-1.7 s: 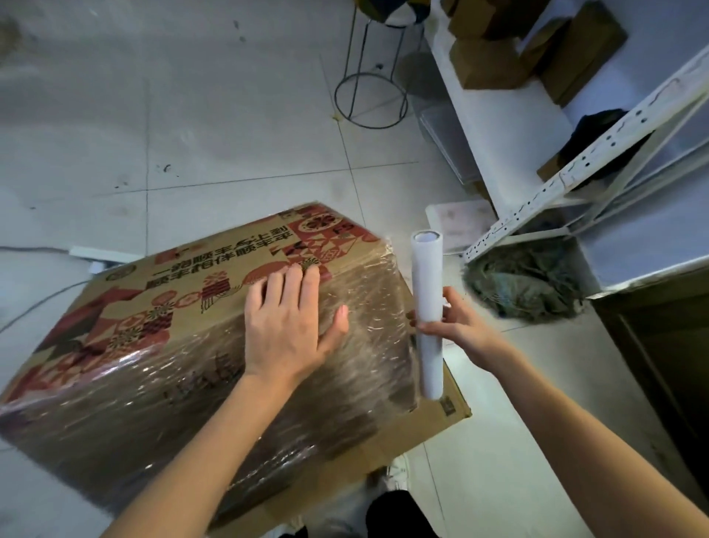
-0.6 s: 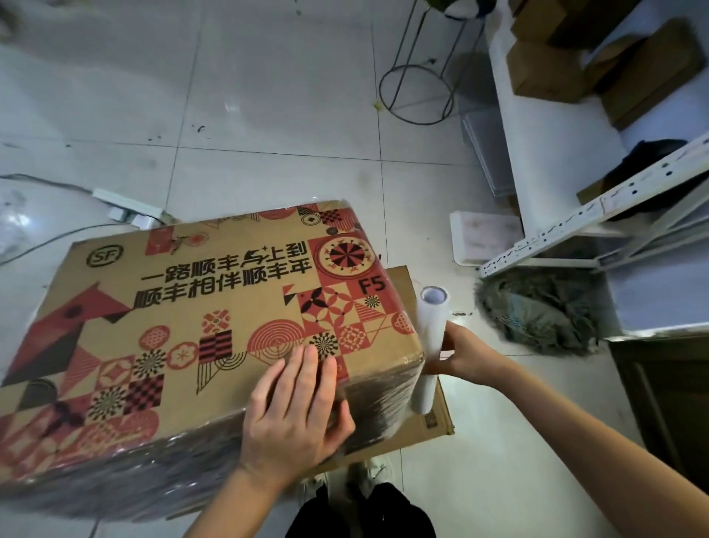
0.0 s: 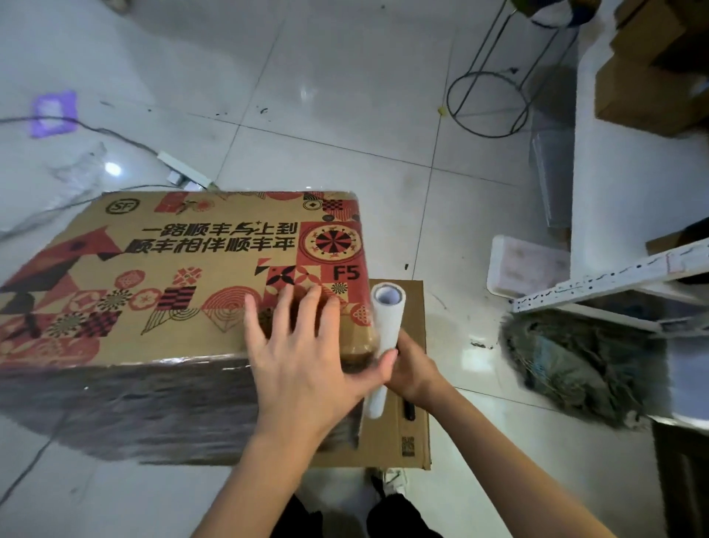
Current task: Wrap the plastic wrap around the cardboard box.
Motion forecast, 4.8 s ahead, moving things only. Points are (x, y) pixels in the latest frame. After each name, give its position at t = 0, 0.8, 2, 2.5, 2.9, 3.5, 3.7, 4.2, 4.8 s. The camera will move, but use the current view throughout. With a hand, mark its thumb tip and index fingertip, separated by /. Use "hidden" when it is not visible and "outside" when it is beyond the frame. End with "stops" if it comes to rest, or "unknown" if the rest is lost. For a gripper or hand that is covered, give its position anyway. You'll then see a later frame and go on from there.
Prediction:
large cardboard box with red and black print: (194, 311) (188, 340) (267, 375) (227, 412) (187, 428) (141, 444) (138, 441) (150, 415) (190, 380)
roll of plastic wrap: (382, 349) (408, 365) (393, 308) (319, 343) (259, 386) (244, 363) (239, 352) (287, 260) (311, 208)
left hand: (383, 337)/(323, 306) (372, 367)/(335, 325) (170, 269)/(131, 202) (4, 325)/outside (68, 328)/outside (18, 337)/outside outside outside (50, 302)/outside
right hand: (360, 365)/(368, 327) (393, 371)/(385, 351) (346, 269)/(352, 302) (248, 312)/(278, 323) (174, 363)/(224, 356) (177, 361)/(194, 333) (183, 355)/(205, 325) (208, 275)/(249, 248) (243, 194)/(283, 215)

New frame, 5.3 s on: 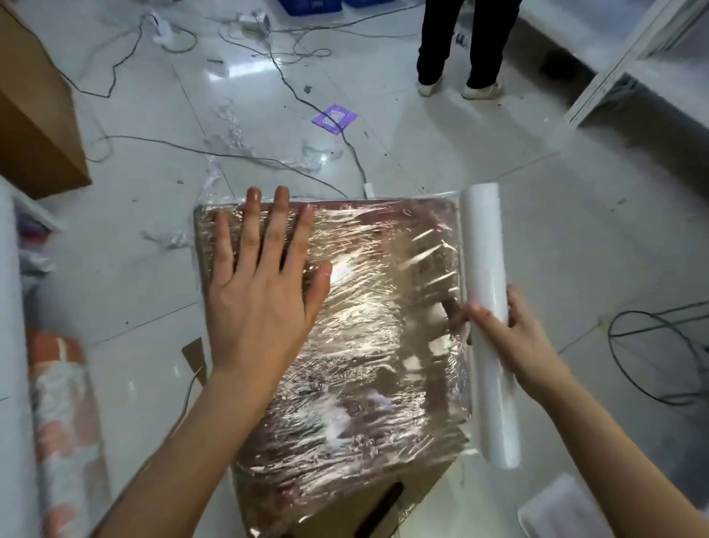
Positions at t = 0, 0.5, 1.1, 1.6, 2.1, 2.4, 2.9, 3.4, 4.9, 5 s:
large cardboard box with red and black print: (332, 355) (332, 350) (323, 345) (313, 333) (301, 329) (294, 338) (282, 338) (271, 352) (286, 328) (292, 319)
roll of plastic wrap: (491, 324) (492, 303) (478, 303) (469, 313) (472, 307) (462, 308) (449, 309) (439, 297) (444, 328) (436, 334)
left hand: (327, 257)/(300, 195) (330, 263)/(302, 196) (366, 273)/(343, 203) (421, 264)/(411, 205) (444, 278)/(429, 223) (437, 289)/(423, 235) (425, 385)/(423, 332) (427, 433)/(427, 381) (349, 368)/(323, 305) (349, 374)/(324, 317)
right hand: (467, 307)/(473, 298) (466, 280)/(476, 290) (439, 286)/(462, 289) (476, 279)/(460, 305) (460, 279)/(477, 298) (445, 282)/(446, 297) (436, 285)/(437, 292) (425, 277)/(426, 282) (441, 331)/(430, 333) (431, 338)/(428, 334)

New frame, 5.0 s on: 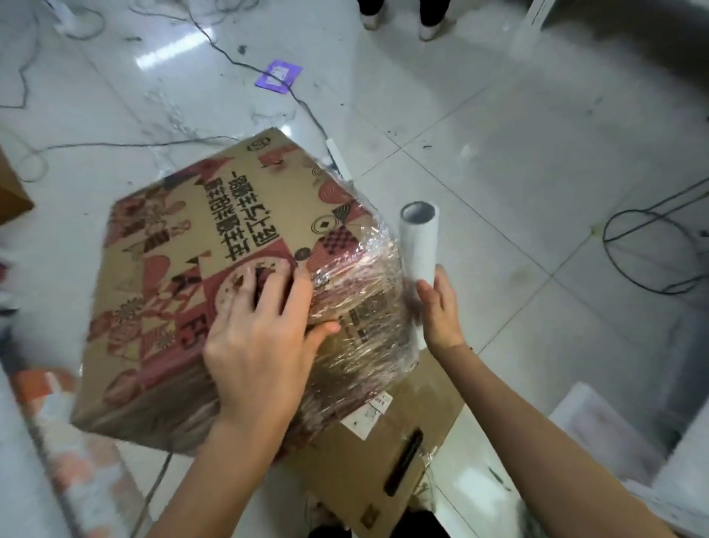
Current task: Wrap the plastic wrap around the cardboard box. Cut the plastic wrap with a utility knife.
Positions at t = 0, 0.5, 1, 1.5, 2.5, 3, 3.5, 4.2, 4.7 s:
large cardboard box with red and black print: (244, 288) (265, 312) (270, 320) (290, 308) stops
roll of plastic wrap: (420, 272) (443, 326) (448, 363) (462, 349) (465, 340) stops
black utility knife: (403, 461) (403, 461) (403, 461) (403, 461) (422, 447) (481, 402) (521, 403) (494, 390) (493, 396)
left hand: (329, 336)/(285, 280) (364, 393)/(349, 346) (386, 421)/(370, 360) (490, 342)/(472, 318) (489, 340)/(488, 328) (483, 340)/(487, 335) (475, 328)/(486, 331) stops
right hand: (413, 276)/(413, 275) (422, 340)/(418, 326) (423, 375)/(426, 355) (451, 404)/(456, 402) (409, 458)/(415, 456) (477, 411)/(471, 405) (520, 422)/(501, 419) (488, 409)/(525, 429) (491, 423)/(524, 445)

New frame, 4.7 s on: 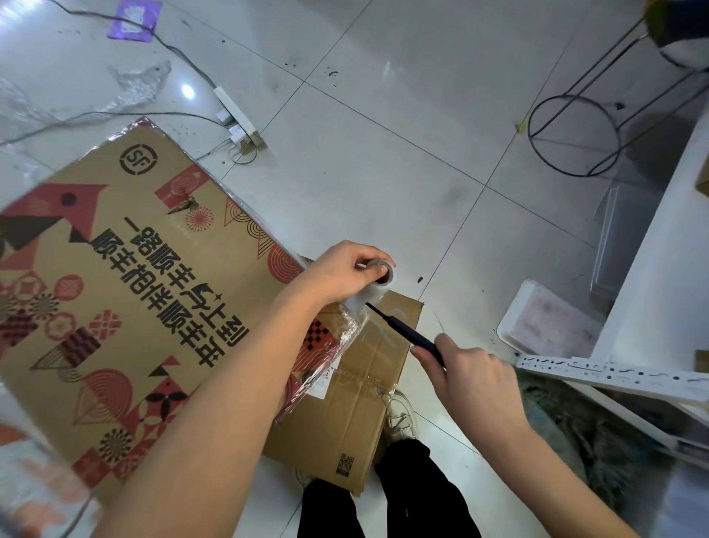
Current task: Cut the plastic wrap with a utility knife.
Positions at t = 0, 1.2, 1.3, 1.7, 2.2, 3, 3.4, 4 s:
black utility knife: (408, 334) (391, 338) (377, 328) (395, 336) (387, 338) (396, 342) (384, 337) (379, 332)
right hand: (412, 360)/(446, 373) (394, 369)/(420, 375) (381, 358)/(405, 365) (406, 345)/(422, 370) (396, 355)/(411, 369) (404, 376)/(420, 374) (390, 372)/(404, 368) (383, 341)/(395, 343)

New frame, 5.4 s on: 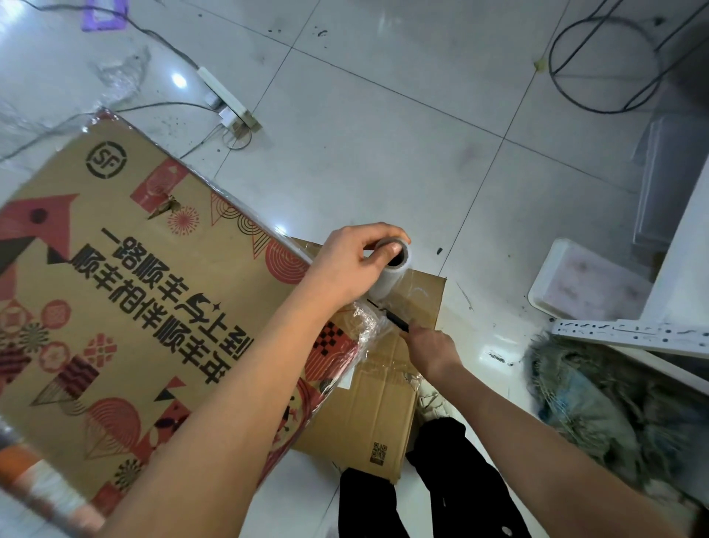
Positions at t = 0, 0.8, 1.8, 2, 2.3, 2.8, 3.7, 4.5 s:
black utility knife: (397, 321) (387, 314) (398, 322) (387, 320) (381, 316) (392, 327) (400, 338) (400, 327)
left hand: (398, 245)/(414, 237) (395, 236)/(412, 233) (396, 241)/(414, 235) (396, 235)/(413, 230) (398, 238)/(415, 231) (393, 237)/(409, 231) (387, 231)/(402, 225) (386, 228)/(402, 221)
right hand: (407, 330)/(414, 327) (403, 324)/(404, 320) (410, 332)/(415, 331) (401, 330)/(400, 325) (395, 329)/(394, 323) (405, 345)/(404, 339) (406, 350)/(412, 348) (408, 338)/(415, 332)

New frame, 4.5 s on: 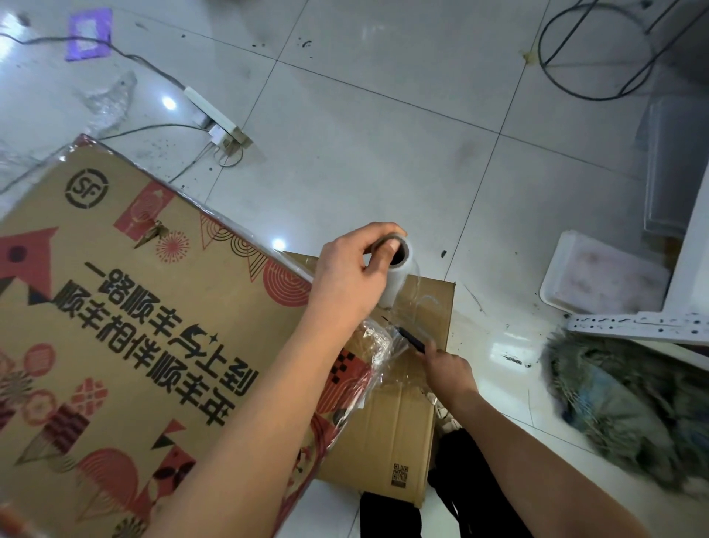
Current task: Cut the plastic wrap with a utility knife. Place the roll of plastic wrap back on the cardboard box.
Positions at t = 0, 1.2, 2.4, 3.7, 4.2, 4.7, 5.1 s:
roll of plastic wrap: (393, 270) (397, 267) (377, 242) (385, 244) (397, 228) (454, 304) (467, 336)
black utility knife: (411, 339) (407, 335) (418, 345) (374, 426) stops
left hand: (390, 239)/(407, 230) (393, 240)/(408, 230) (373, 230)/(387, 212) (353, 223)/(366, 211) (331, 196)/(320, 195) (419, 176)/(369, 144) (448, 196)/(379, 157)
right hand: (420, 350)/(428, 343) (415, 344)/(421, 341) (418, 362)/(417, 371) (456, 267)/(435, 254) (409, 261)/(417, 247) (431, 261)/(426, 304) (457, 289)/(430, 322)

